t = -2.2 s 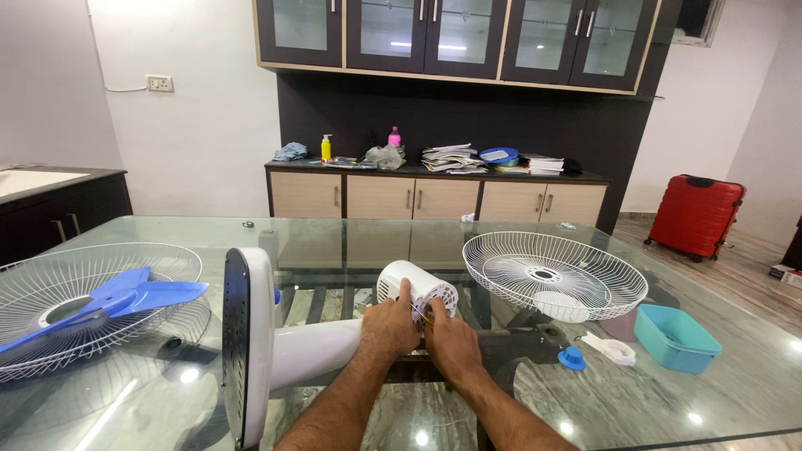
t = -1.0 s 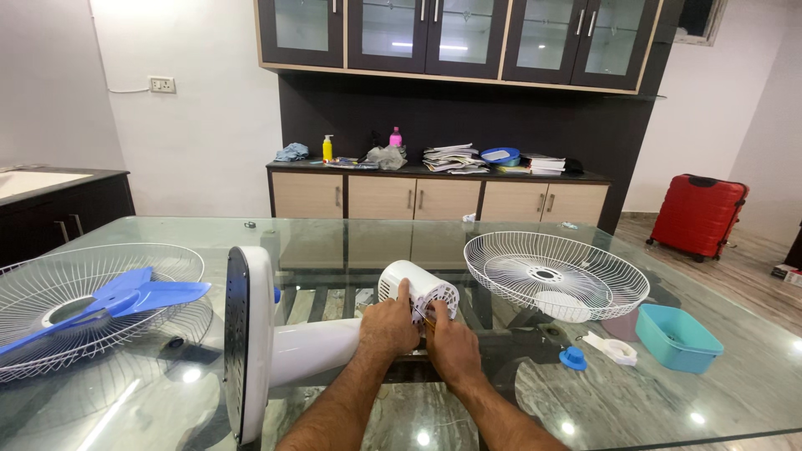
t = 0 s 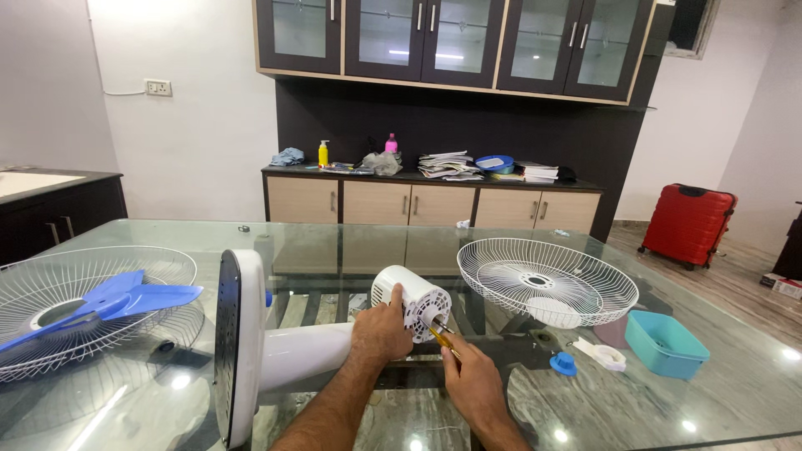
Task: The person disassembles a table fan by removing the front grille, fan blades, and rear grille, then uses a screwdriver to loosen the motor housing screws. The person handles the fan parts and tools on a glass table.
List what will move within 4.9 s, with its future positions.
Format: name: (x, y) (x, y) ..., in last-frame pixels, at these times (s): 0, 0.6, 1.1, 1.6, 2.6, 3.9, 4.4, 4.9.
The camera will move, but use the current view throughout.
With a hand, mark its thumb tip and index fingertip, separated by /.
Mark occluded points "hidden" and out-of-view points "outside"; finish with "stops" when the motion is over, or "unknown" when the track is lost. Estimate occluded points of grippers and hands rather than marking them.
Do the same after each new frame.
right hand: (446, 352)/(449, 336) (443, 350)/(448, 342) (443, 351)/(449, 340) (447, 351)/(451, 339) (450, 339)/(451, 340) (438, 349)/(441, 338) (435, 348)/(439, 337) (435, 344)/(432, 335)

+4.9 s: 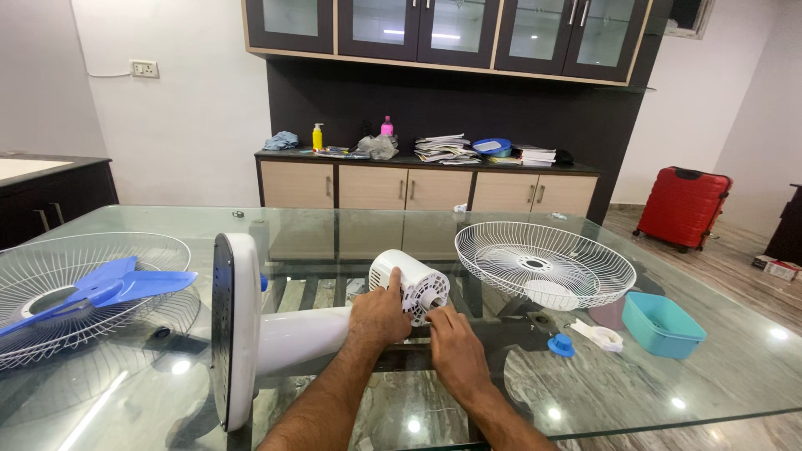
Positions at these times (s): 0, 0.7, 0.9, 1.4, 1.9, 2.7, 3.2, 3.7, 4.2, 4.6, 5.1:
left hand: (408, 318)/(390, 267) (408, 319)/(392, 268) (407, 318)/(392, 266) (408, 315)/(392, 264) (408, 317)/(393, 264) (408, 319)/(394, 266) (408, 317)/(393, 265) (417, 311)/(391, 266) stops
right hand: (431, 328)/(429, 319) (432, 321)/(431, 308) (431, 321)/(431, 307) (433, 321)/(431, 310) (432, 317)/(439, 308) (439, 316)/(442, 305) (439, 317)/(442, 304) (433, 323)/(442, 313) (439, 319)/(461, 291) (432, 325)/(446, 302) (432, 326)/(445, 304)

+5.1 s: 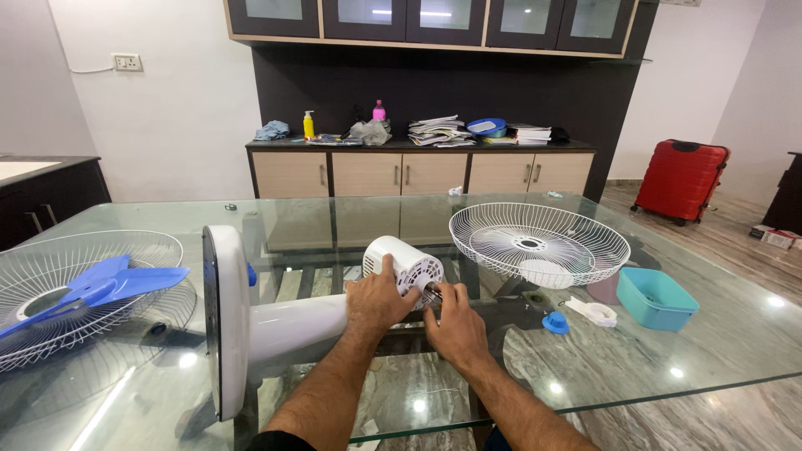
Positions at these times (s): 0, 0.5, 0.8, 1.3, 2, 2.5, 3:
yellow-handled screwdriver: (432, 292) (432, 296) (432, 296) (433, 296) (449, 291) (449, 286) (437, 297)
right hand: (427, 310)/(440, 288) (428, 312)/(440, 294) (427, 311)/(439, 293) (428, 313)/(438, 295) (452, 297)/(453, 287) (448, 296)/(451, 289) (432, 303)/(435, 283)

